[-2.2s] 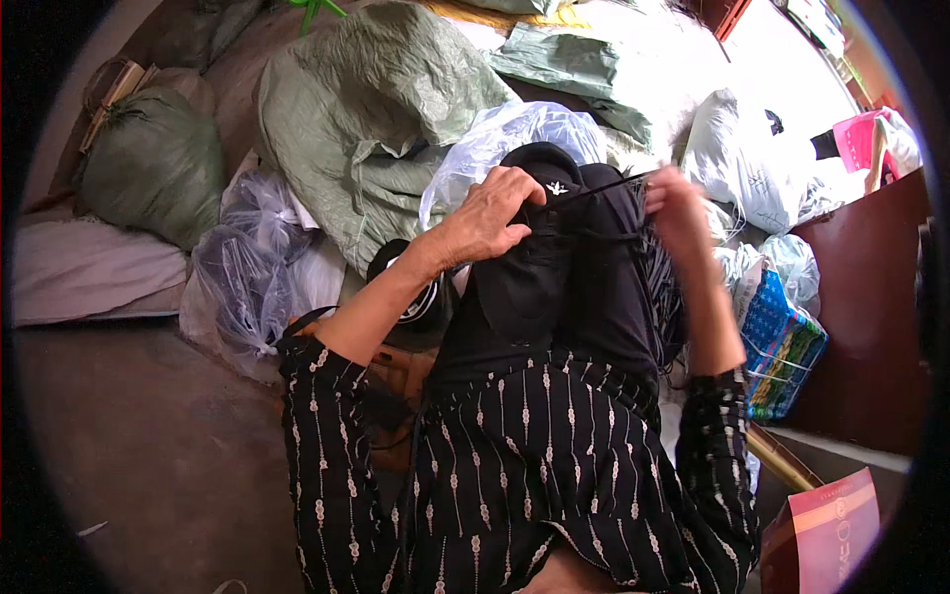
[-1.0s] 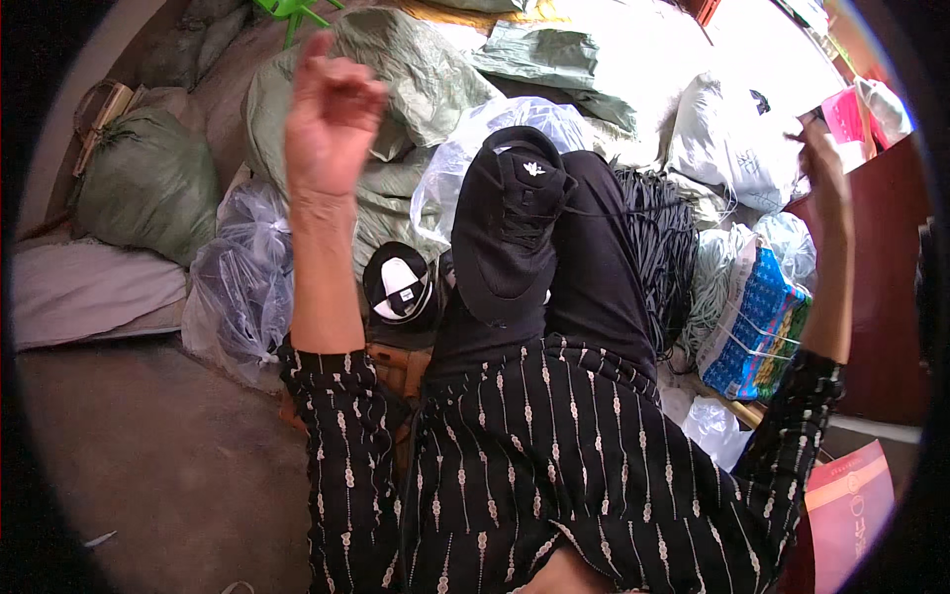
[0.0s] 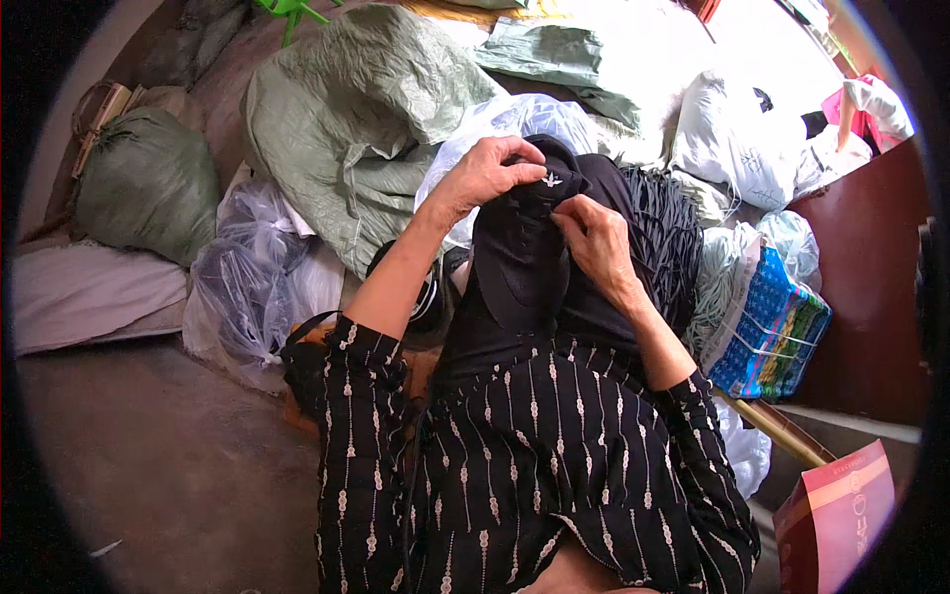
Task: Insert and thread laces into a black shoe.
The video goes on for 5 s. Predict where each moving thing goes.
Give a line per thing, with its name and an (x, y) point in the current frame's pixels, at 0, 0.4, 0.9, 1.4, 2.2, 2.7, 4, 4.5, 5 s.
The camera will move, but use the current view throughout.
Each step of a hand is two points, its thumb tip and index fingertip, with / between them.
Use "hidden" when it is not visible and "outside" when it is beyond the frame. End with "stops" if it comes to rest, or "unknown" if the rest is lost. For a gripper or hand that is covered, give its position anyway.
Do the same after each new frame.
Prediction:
black shoe upper: (522, 242) (524, 243) (522, 244) (520, 212) (512, 230) (514, 236) (504, 232) (507, 232) (513, 233)
black shoelace: (537, 220) (536, 217) (531, 212) (499, 190) (471, 167) (519, 199) (411, 194) (514, 203) (519, 203)
left hand: (544, 173)/(543, 165) (558, 179)/(548, 175) (551, 179)/(551, 164) (432, 158)/(456, 164) (279, 38)/(288, 33) (513, 194)/(517, 179) (159, 207)/(165, 190) (476, 172)/(487, 169) (504, 193)/(498, 195)
right hand: (559, 214)/(565, 211) (551, 211)/(561, 206) (545, 196)/(563, 195) (489, 282)/(481, 272) (566, 201)/(567, 190) (553, 216)/(556, 205) (545, 166)/(534, 158) stops

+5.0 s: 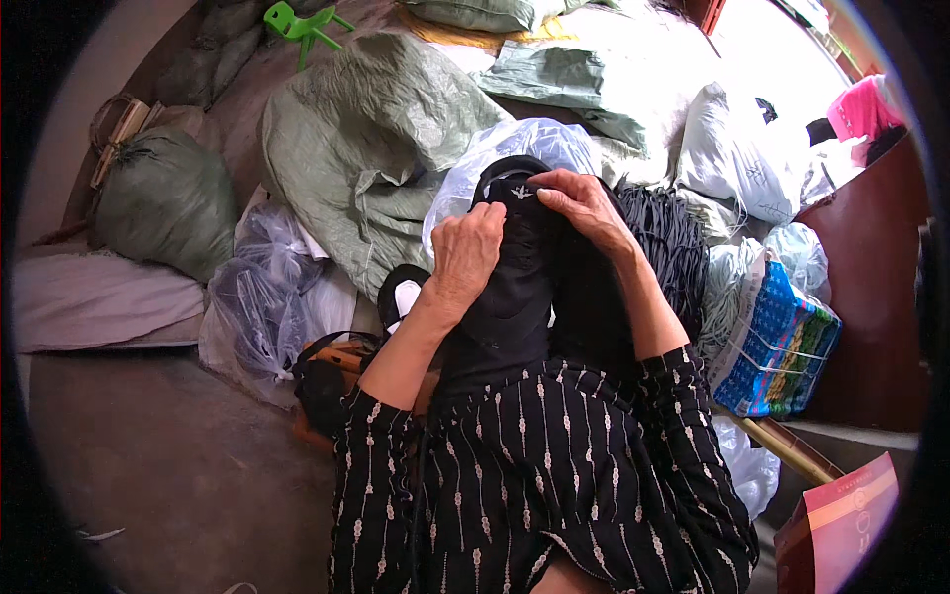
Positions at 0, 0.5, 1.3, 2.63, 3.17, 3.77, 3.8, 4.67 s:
black shoe upper: (508, 260) (510, 256) (503, 228) (508, 251) (508, 251) (508, 251) (508, 251) (519, 256)
black shoelace: (514, 230) (522, 231) (503, 209) (555, 230) (543, 233) (516, 230) (516, 231) (534, 228)
left hand: (499, 222)/(493, 223) (508, 228)/(512, 221) (488, 224)/(485, 195) (459, 210)/(460, 202) (406, 186)/(410, 185) (256, 251)/(258, 242) (261, 252)/(264, 243) (502, 212)/(497, 211)
right hand: (540, 193)/(532, 186) (538, 194)/(533, 185) (526, 214)/(537, 208) (762, 286)/(759, 277) (732, 235)/(732, 225) (574, 233)/(576, 233) (572, 231)/(575, 232) (572, 221)/(580, 217)

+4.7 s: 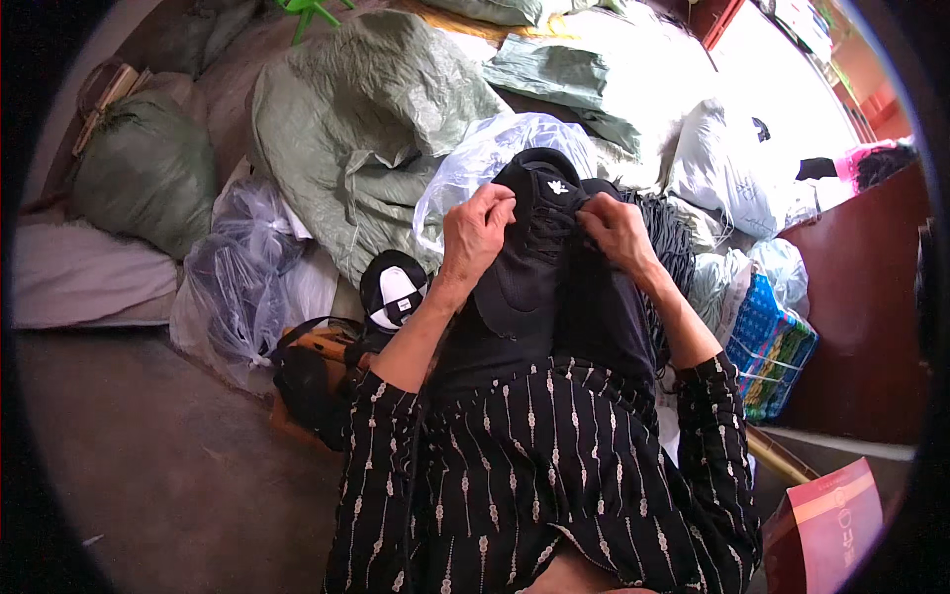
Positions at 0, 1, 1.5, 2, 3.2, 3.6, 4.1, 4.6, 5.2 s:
black shoelace: (543, 223) (547, 233) (548, 228) (555, 232) (574, 217) (591, 218) (561, 220) (541, 220) (548, 220)
left hand: (515, 203)/(510, 202) (537, 202)/(535, 201) (520, 206)/(521, 196) (549, 211)/(548, 203) (565, 213)/(563, 215) (582, 228)/(580, 229) (524, 193)/(527, 180) (518, 196)/(516, 191) (532, 203)/(528, 202)
right hand: (581, 219)/(587, 216) (590, 227)/(595, 220) (598, 241)/(594, 218) (583, 229)/(585, 228) (659, 213)/(663, 188) (608, 212)/(603, 228) (668, 213)/(665, 214) (563, 189)/(565, 192) (562, 204)/(557, 195)

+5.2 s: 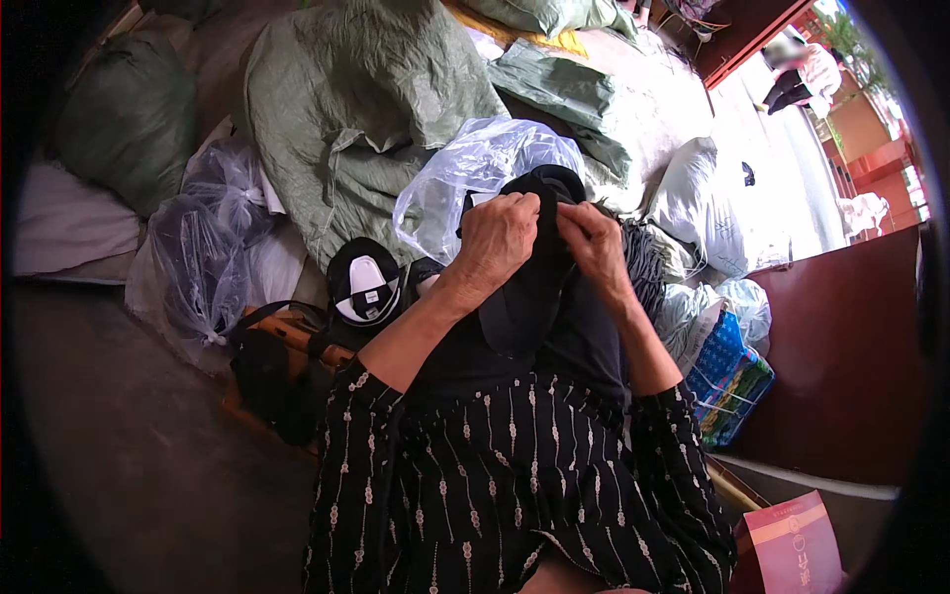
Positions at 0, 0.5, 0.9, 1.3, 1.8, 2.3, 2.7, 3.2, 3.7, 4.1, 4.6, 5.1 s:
black shoe upper: (530, 267) (527, 257) (526, 249) (523, 269) (512, 263) (509, 261) (502, 254) (502, 254) (507, 260) (511, 260) (510, 262) (519, 262)
black shoelace: (546, 235) (520, 226) (527, 225) (600, 204) (622, 214) (584, 251) (538, 221) (517, 229) (524, 233) stops
left hand: (534, 214)/(529, 213) (509, 215)/(503, 213) (519, 224)/(533, 193) (515, 224)/(533, 192) (559, 193)/(563, 178) (586, 210)/(584, 204) (350, 58)/(365, 50) (330, 152)/(338, 141) (500, 199)/(498, 194) (509, 192)/(504, 195) (514, 196)/(508, 198) (514, 209)/(512, 204)
right hand: (561, 220)/(557, 211) (528, 228)/(525, 219) (533, 222)/(534, 210) (775, 209)/(773, 204) (825, 264)/(820, 244) (715, 285)/(706, 266) (633, 250)/(626, 246) (574, 235)/(575, 238) (569, 226)/(575, 228) (578, 234)/(579, 234) (578, 233)/(581, 233) (575, 204)/(579, 197)

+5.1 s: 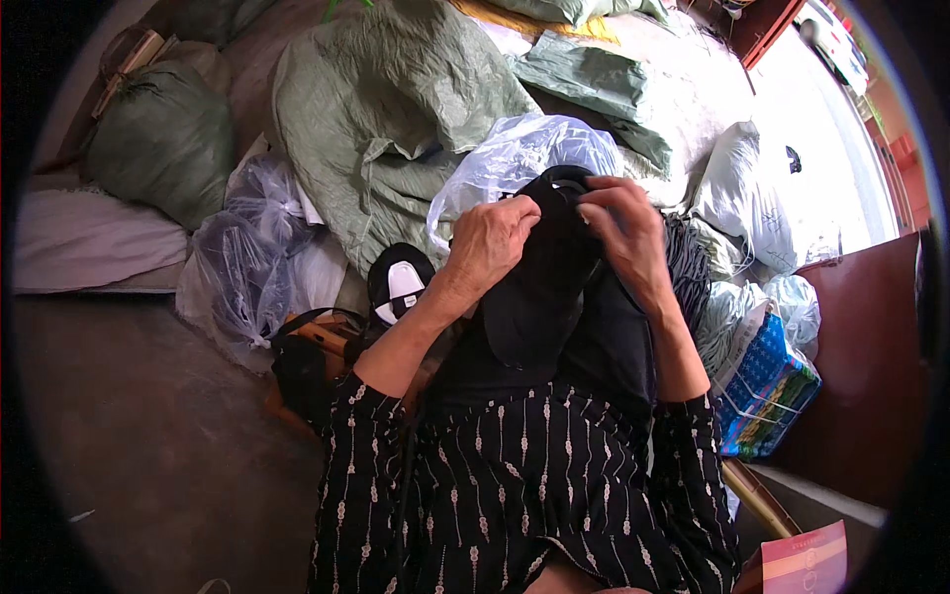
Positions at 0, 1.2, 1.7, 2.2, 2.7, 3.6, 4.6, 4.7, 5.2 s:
black shoelace: (551, 242) (550, 234) (575, 233) (564, 225) (554, 237) (565, 235) (598, 233) (600, 233) (557, 252)
left hand: (531, 217)/(530, 212) (541, 202)/(543, 181) (537, 214)/(543, 207) (497, 187)/(513, 173) (496, 187)/(504, 176) (490, 186)/(515, 202) (585, 222)/(588, 218) (590, 227)/(593, 222) (569, 193)/(569, 192)
right hand: (594, 209)/(598, 201) (567, 211)/(558, 199) (621, 190)/(617, 184) (657, 233)/(659, 216) (606, 244)/(596, 209) (652, 202)/(648, 228) (611, 248)/(618, 240) (613, 249)/(619, 244) (609, 229)/(608, 216)

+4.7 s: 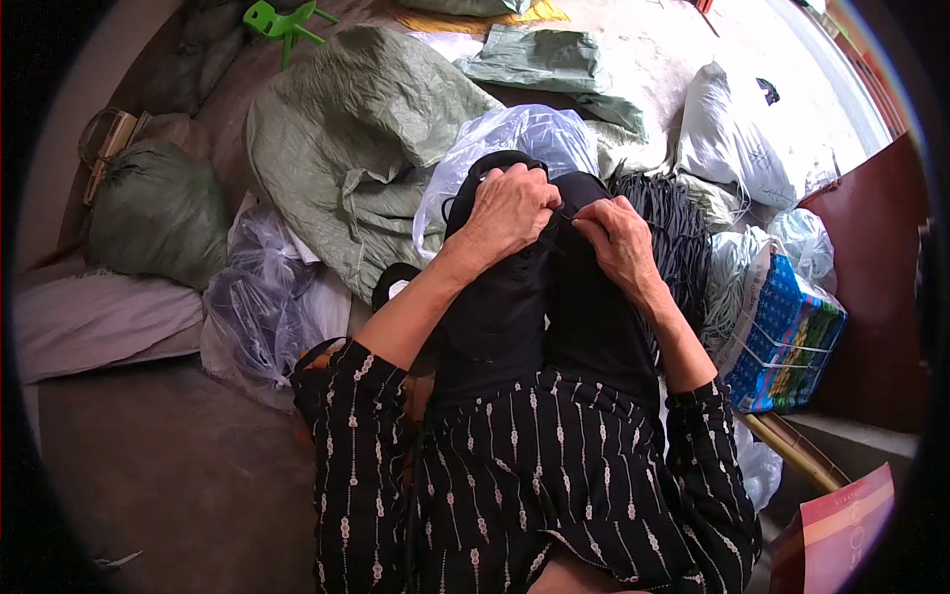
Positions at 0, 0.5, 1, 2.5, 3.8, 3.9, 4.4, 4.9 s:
black shoe upper: (496, 267) (495, 262) (494, 260) (406, 311) (407, 318) (407, 313) (398, 298) (398, 298)
black shoelace: (560, 214) (518, 243) (516, 232) hidden hidden hidden hidden hidden
black shoe upper: hidden hidden hidden (505, 214) (505, 241) (516, 220) (484, 140) (513, 244)
left hand: (548, 210)/(550, 204) (516, 182)/(516, 182) (482, 147)/(482, 164) (424, 346)/(419, 336) (434, 356)/(427, 344) (435, 351)/(428, 340) (435, 254)/(436, 243) (501, 259)/(474, 208)
right hand: (577, 226)/(582, 220) (568, 208)/(565, 195) (567, 215)/(552, 197) (561, 249)/(553, 238) (533, 258)/(532, 260) (550, 236)/(549, 230) (571, 180)/(545, 168) (545, 348)/(519, 328)

